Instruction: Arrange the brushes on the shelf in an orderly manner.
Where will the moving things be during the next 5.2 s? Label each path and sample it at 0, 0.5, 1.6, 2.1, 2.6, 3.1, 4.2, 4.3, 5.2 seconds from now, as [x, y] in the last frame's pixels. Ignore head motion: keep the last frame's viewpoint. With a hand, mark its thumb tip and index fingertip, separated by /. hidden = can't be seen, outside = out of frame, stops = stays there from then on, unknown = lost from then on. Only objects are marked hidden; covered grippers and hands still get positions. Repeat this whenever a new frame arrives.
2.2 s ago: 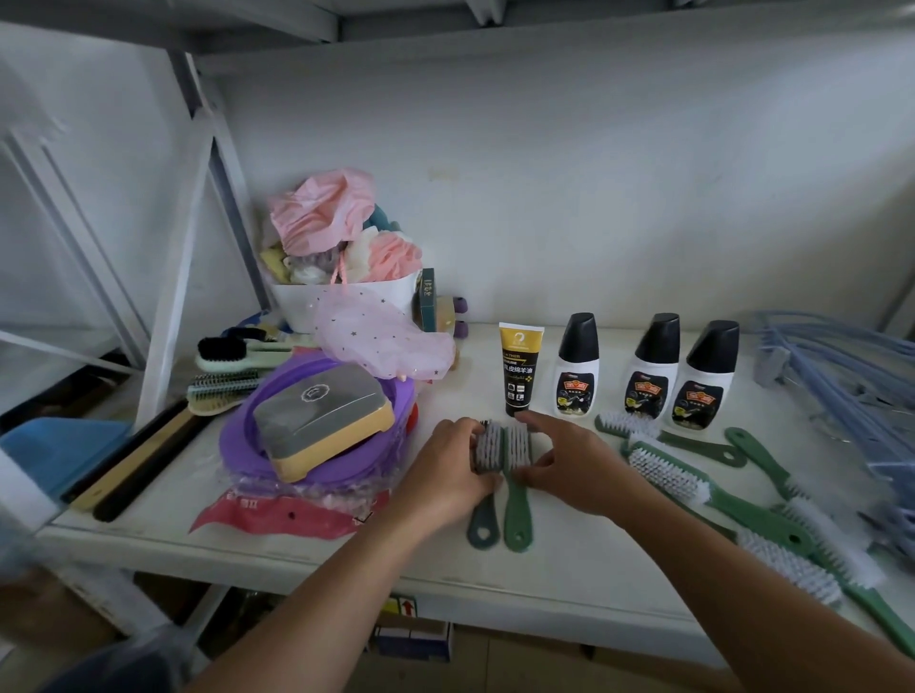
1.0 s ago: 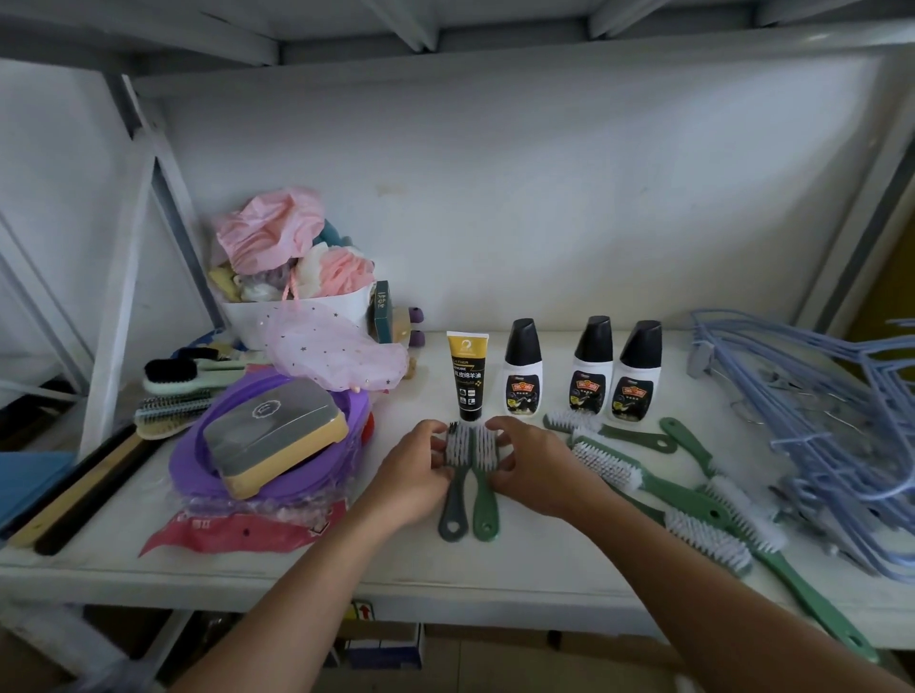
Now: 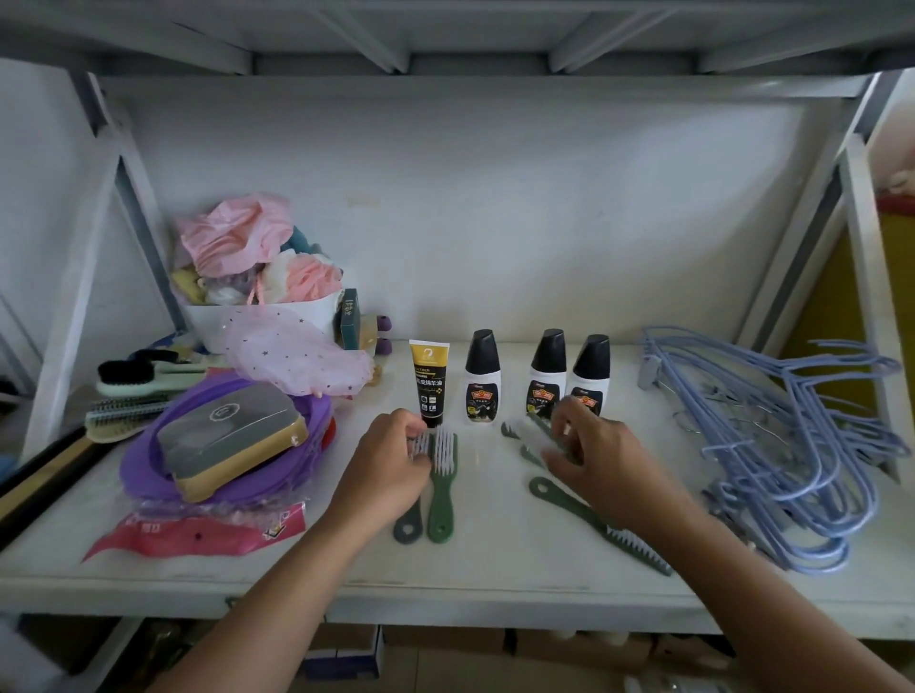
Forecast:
dark grey-green shoe brush: [412, 494] [417, 481] [397, 478] [386, 489] [382, 499] [387, 533] stops
green shoe brush: [442, 484] [442, 484] [440, 485] [429, 494] [420, 503] stops
green shoe brush: [549, 440] [508, 492] [467, 485] [456, 495] [448, 505] stops
dark green shoe brush: [600, 524] [600, 524] [600, 524] [600, 524] [600, 524] hidden [574, 551] [573, 551] [536, 530]
left hand: [430, 450]/[430, 425] [402, 465]/[409, 441] [412, 459]/[412, 433] [395, 466]/[402, 443] [388, 470]/[397, 446] [378, 455]/[395, 420] [418, 449]/[436, 417] [418, 449]/[436, 417] [411, 456]/[421, 428]
right hand: [546, 451]/[560, 439] [486, 463]/[498, 443] [465, 471]/[468, 436] [459, 485]/[458, 442] [452, 489]/[447, 448] [522, 470]/[518, 435] [590, 513]/[528, 508] [574, 528]/[532, 513] [528, 526]/[560, 520]

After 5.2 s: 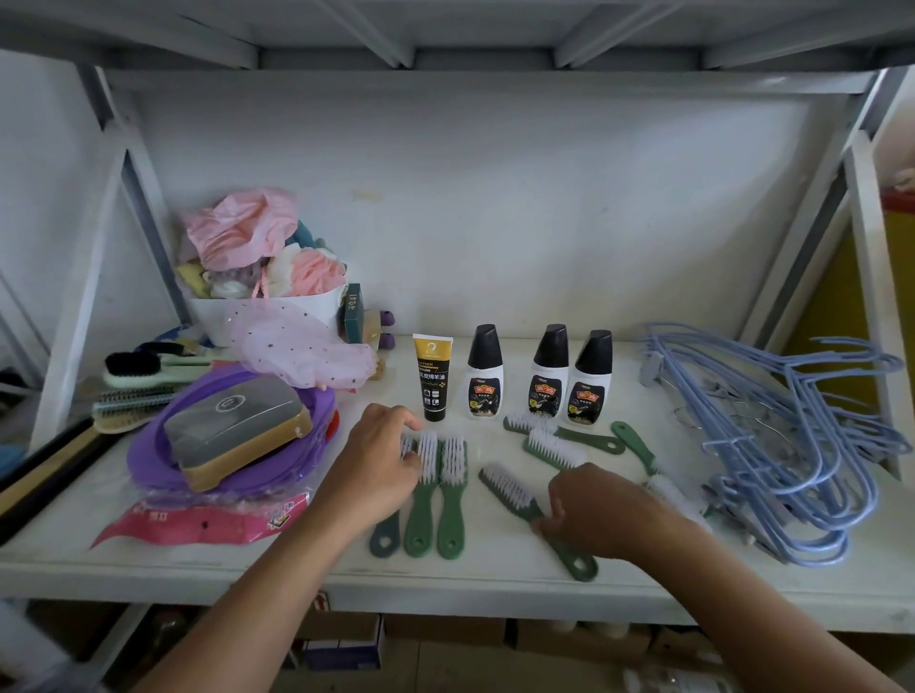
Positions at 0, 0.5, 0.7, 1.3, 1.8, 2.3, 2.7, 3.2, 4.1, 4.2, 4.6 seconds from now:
dark grey-green shoe brush: [389, 526] [382, 503] [382, 495] [386, 494] [389, 494] stops
dark green shoe brush: [538, 520] [508, 505] [495, 500] [477, 496] stops
green shoe brush: [565, 457] [565, 457] [565, 457] [565, 457] [565, 457] [565, 457] [565, 457] [565, 457] [572, 459] [570, 461] [546, 490]
left hand: [414, 448]/[424, 421] [393, 450]/[400, 417] [388, 460]/[391, 424] [382, 461]/[392, 436] [386, 459]/[391, 435] [389, 460]/[396, 436] [387, 462]/[398, 437] [385, 461]/[391, 436] [382, 458]/[394, 429] [384, 460]/[396, 434] [381, 460]/[388, 430]
right hand: [530, 519]/[561, 513] [492, 479]/[511, 457] [475, 474]/[488, 441] [486, 448]/[489, 452] [491, 458]/[492, 454] [489, 454]/[491, 443] [489, 451]/[488, 443] [490, 444]/[485, 438] [572, 465]/[563, 436] [567, 468]/[560, 434] [524, 456]/[542, 435]

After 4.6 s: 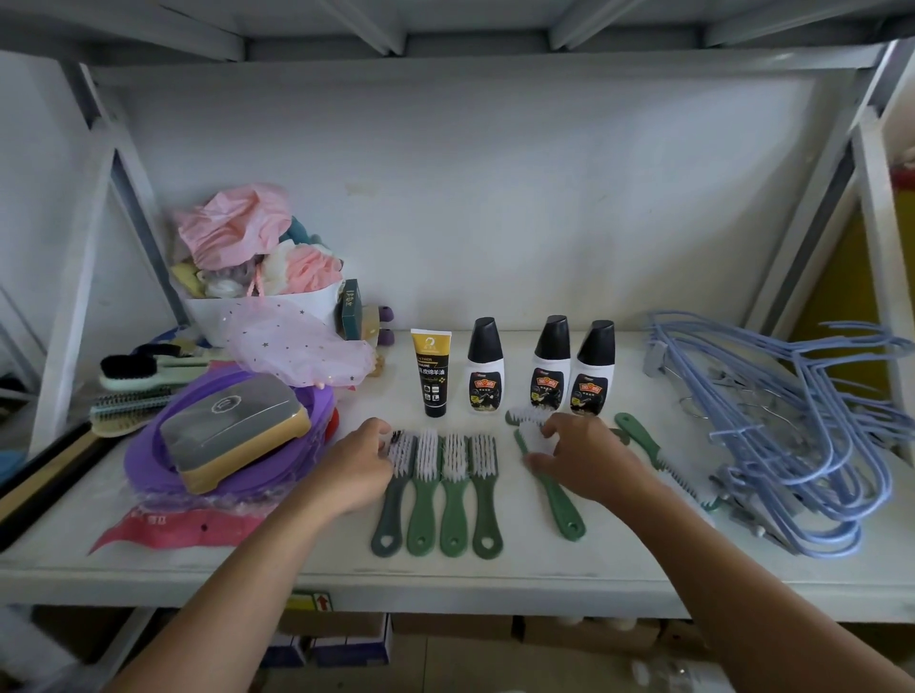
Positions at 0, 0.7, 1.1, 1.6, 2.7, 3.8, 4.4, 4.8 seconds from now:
dark grey-green shoe brush: [395, 493] [395, 493] [394, 492] [391, 494] [400, 532] stops
green shoe brush: [549, 486] [525, 490] [516, 491] stops
green shoe brush: [691, 502] [691, 502] [691, 502] [691, 502] [736, 572] [632, 516] [588, 497] [571, 487]
left hand: [381, 458]/[388, 427] [379, 456]/[388, 424] [378, 455]/[388, 429] [384, 454]/[395, 429] [438, 453]/[443, 413] [412, 457]/[420, 422] [410, 449]/[409, 407] [406, 453]/[405, 416]
right hand: [526, 451]/[544, 428] [513, 450]/[512, 415] [505, 448]/[511, 416] [502, 451]/[513, 419] [638, 484]/[635, 456] [589, 478]/[571, 443] [568, 481]/[557, 431] [553, 469]/[547, 427]

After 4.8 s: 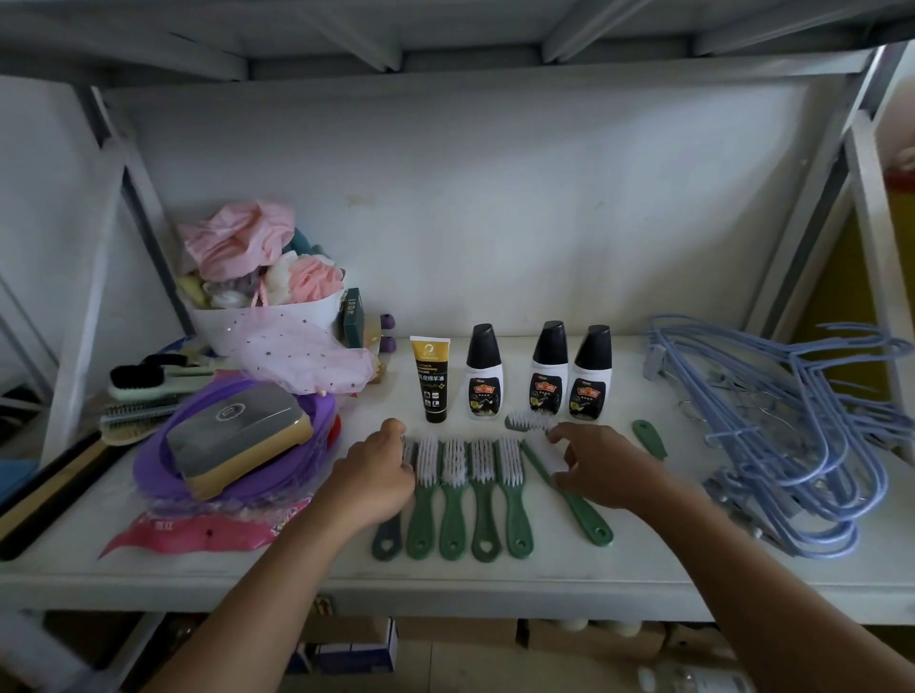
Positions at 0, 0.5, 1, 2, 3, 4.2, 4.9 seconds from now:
green shoe brush: [566, 490] [555, 493] [544, 494] [537, 499] stops
green shoe brush: [652, 443] [652, 443] [652, 443] [652, 443] [658, 484] [618, 473] [593, 493]
left hand: [406, 458]/[405, 422] [387, 459]/[389, 431] [395, 460]/[395, 430] [386, 457]/[388, 439] [386, 453]/[388, 436] [385, 459]/[389, 442] [387, 461]/[391, 444]
right hand: [551, 473]/[546, 431] [541, 472]/[542, 434] [538, 477]/[541, 447] [608, 439]/[607, 421] [668, 473]/[628, 466] [586, 460]/[619, 453] [570, 440]/[598, 451]

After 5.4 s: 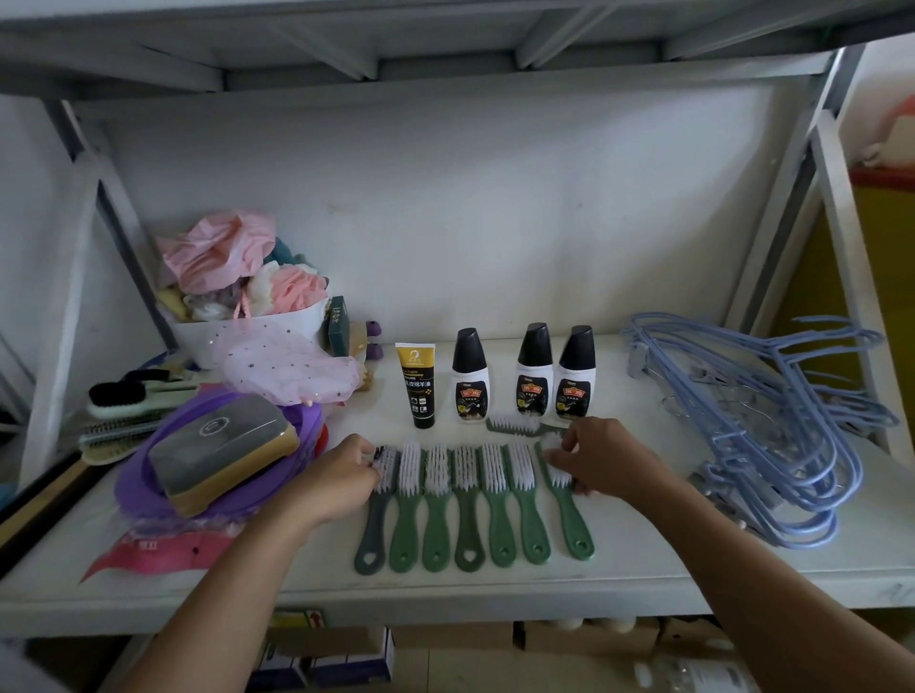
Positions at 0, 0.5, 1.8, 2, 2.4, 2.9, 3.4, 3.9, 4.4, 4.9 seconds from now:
dark green shoe brush: [543, 429] [543, 429] [546, 430] [549, 430] [567, 436] [586, 445] [610, 477] [609, 484] [613, 489] [590, 495]
right hand: [550, 449]/[570, 463] [541, 449]/[561, 463] [601, 435]/[586, 434] [605, 434]/[583, 428] [625, 443]/[614, 443] [606, 450]/[603, 437] [602, 477]/[613, 449] [580, 454]/[584, 438] [584, 459]/[591, 444] [579, 446]/[591, 457]

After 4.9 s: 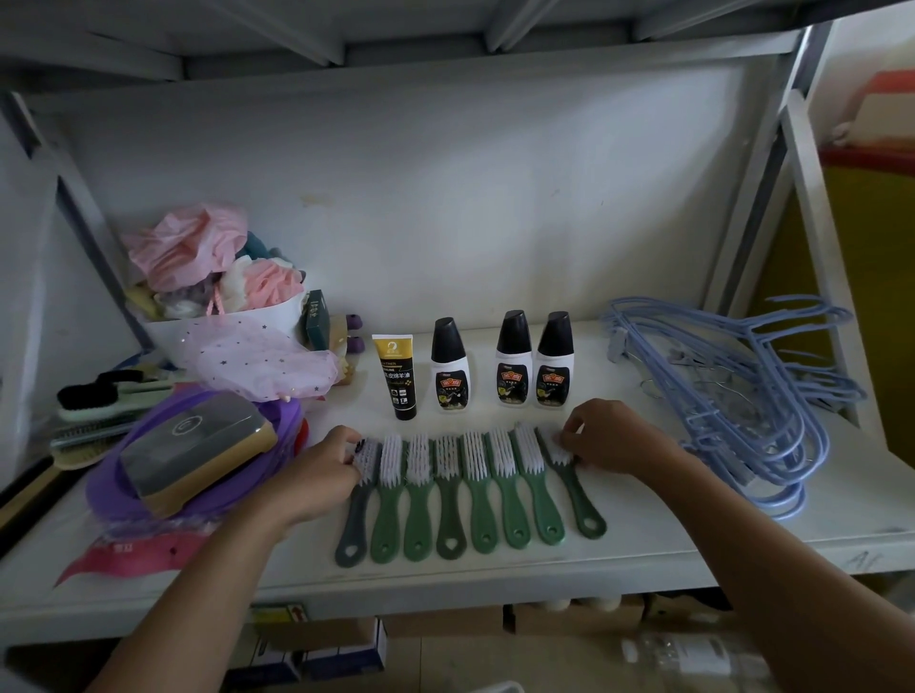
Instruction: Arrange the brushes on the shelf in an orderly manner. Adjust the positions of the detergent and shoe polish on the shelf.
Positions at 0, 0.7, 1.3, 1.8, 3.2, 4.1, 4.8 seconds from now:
dark grey-green shoe brush: [359, 500] [379, 500] [386, 501] [393, 499] [398, 506] stops
green shoe brush: [387, 497] [407, 498] [415, 498] [424, 496] [428, 503] stops
green shoe brush: [417, 496] [437, 495] [445, 496] [454, 495] stops
dark green shoe brush: [449, 494] [469, 493] [475, 493] [484, 492] stops
green shoe brush: [478, 492] [499, 489] [505, 491] [513, 490] stops
green shoe brush: [508, 487] [528, 487] [537, 487] [545, 486] hidden hidden hidden
green shoe brush: [538, 484] [557, 483] [566, 484] [575, 483] [567, 445] stops
dark green shoe brush: [569, 479] [585, 480] [592, 482] [600, 482] [540, 431] stops
left hand: [359, 469]/[368, 444] [378, 466]/[387, 440] [388, 465]/[395, 441] [391, 464]/[398, 445] [413, 401]/[403, 383] [409, 393]/[399, 374] [415, 394]/[405, 376]
right hand: [558, 431]/[571, 441] [576, 436]/[588, 443] [579, 436]/[597, 442] [586, 433]/[601, 434] [427, 382]/[455, 363] stops

